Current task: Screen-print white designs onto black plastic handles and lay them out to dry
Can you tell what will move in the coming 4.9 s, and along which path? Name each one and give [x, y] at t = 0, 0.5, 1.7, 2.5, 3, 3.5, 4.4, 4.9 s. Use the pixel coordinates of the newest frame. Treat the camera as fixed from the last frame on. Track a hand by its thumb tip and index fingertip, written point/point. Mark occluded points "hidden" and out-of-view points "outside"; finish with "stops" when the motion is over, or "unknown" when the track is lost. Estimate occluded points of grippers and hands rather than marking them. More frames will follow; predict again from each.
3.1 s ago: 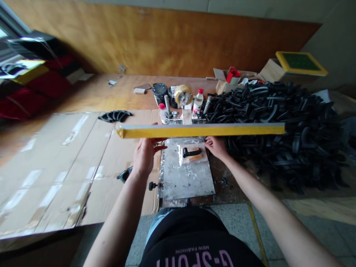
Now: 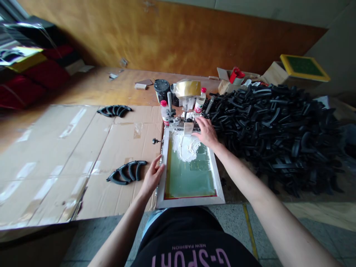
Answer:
screen-printing frame with yellow edge: [190, 168] [189, 166] [202, 131] [202, 131] [202, 131] [195, 161] [190, 166] [189, 168]
small wooden squeegee: [189, 128] [192, 154] [192, 117] [192, 117] [192, 117] [192, 117] [192, 154] [188, 140]
black plastic handle: hidden hidden [191, 151] [140, 173] [105, 187] stops
black plastic handle: hidden hidden hidden [220, 153] [187, 151] hidden hidden hidden
left hand: [165, 165]/[162, 157] [165, 165]/[163, 159] [163, 142]/[168, 141] unknown
right hand: [196, 132]/[196, 121] [195, 155]/[193, 157] [195, 155]/[194, 150] [219, 158]/[220, 156] [190, 157]/[185, 152] [216, 136]/[212, 136] [193, 157]/[191, 158] [188, 145]/[184, 139]

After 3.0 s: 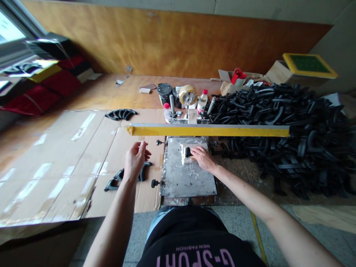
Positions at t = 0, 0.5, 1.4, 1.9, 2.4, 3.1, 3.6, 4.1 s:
screen-printing frame with yellow edge: [203, 130] [196, 160] [193, 167] [192, 168] [201, 138] [218, 122] stops
small wooden squeegee: [192, 116] [192, 116] [194, 154] [190, 141] [194, 117] stops
black plastic handle: [190, 152] hidden hidden hidden [195, 152] [137, 187] [118, 195] [110, 185]
left hand: [145, 142]/[148, 146] [155, 147]/[163, 148] [169, 166]/[166, 161] [168, 165]/[165, 159] [155, 131]/[161, 128] [126, 186]/[141, 192] [111, 192]/[118, 202] [109, 184]/[110, 192]
right hand: [193, 157]/[188, 153] [218, 136]/[214, 136] [195, 157]/[194, 158] [190, 146]/[187, 139] [210, 142]/[209, 140] [149, 185]/[144, 180] [134, 180]/[134, 176] [132, 186]/[132, 177]

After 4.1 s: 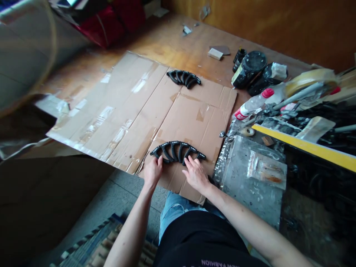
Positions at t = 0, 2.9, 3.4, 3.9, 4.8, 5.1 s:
screen-printing frame with yellow edge: [311, 147] [311, 147] [311, 147] [311, 147] [269, 141] [245, 180]
row of nested black handles: [179, 151] [186, 94] stops
black plastic handle: hidden hidden [312, 205] [308, 187] [265, 167] hidden
right hand: [184, 170]/[184, 159] [298, 185]/[294, 179] [313, 208]/[308, 206] [308, 183]/[307, 177] [264, 169]/[268, 159] [330, 172]/[324, 162]

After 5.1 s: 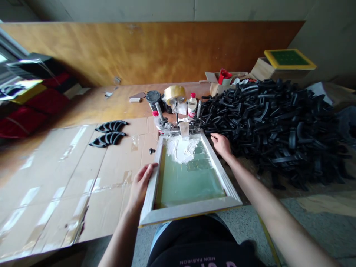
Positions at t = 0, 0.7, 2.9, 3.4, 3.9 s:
screen-printing frame with yellow edge: [186, 174] [186, 172] [180, 140] [180, 140] [184, 169]
small wooden squeegee: [185, 130] [182, 149] [181, 124] stops
black plastic handle: hidden hidden [224, 150] [187, 156] hidden
left hand: [153, 166]/[157, 164] [163, 172]/[160, 167] unknown
right hand: [211, 137]/[208, 133] [186, 152]/[184, 153] [218, 145]/[218, 142] [189, 158]/[194, 153] unknown

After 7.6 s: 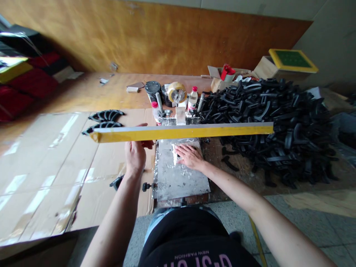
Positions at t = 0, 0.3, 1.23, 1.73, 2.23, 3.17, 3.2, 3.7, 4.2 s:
screen-printing frame with yellow edge: [182, 133] [184, 165] [183, 163] [184, 165] [182, 134] [181, 131] [181, 131] [181, 131] [184, 160]
small wooden squeegee: [180, 115] [180, 115] [185, 154] [185, 142] [182, 116] stops
black plastic handle: [181, 152] hidden hidden hidden [187, 151] hidden hidden hidden [109, 191]
black plastic handle: hidden hidden hidden hidden hidden [227, 147] [225, 147] [183, 152] hidden
left hand: [137, 131]/[149, 133] [147, 156]/[154, 156] [160, 167]/[158, 162] [159, 166]/[157, 162] [135, 132]/[147, 128] unknown
right hand: [177, 161]/[174, 151] [206, 138]/[206, 134] [188, 157]/[188, 157] [184, 147]/[181, 143] [202, 141]/[202, 140] [227, 153]/[224, 149] [225, 152]/[222, 148] [186, 155]/[182, 153] [204, 138]/[201, 139]

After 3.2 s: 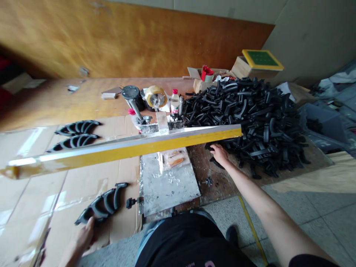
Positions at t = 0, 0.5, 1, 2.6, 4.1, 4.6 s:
screen-printing frame with yellow edge: [146, 145] [146, 145] [161, 173] [168, 160] [151, 151] [163, 138]
black plastic handle: [211, 147] [168, 158] hidden hidden hidden [62, 235]
right hand: [212, 152]/[209, 148] [172, 161]/[168, 159] [189, 141]/[186, 142] [190, 126]/[188, 123] [189, 149]/[187, 145] [166, 166]/[164, 156]

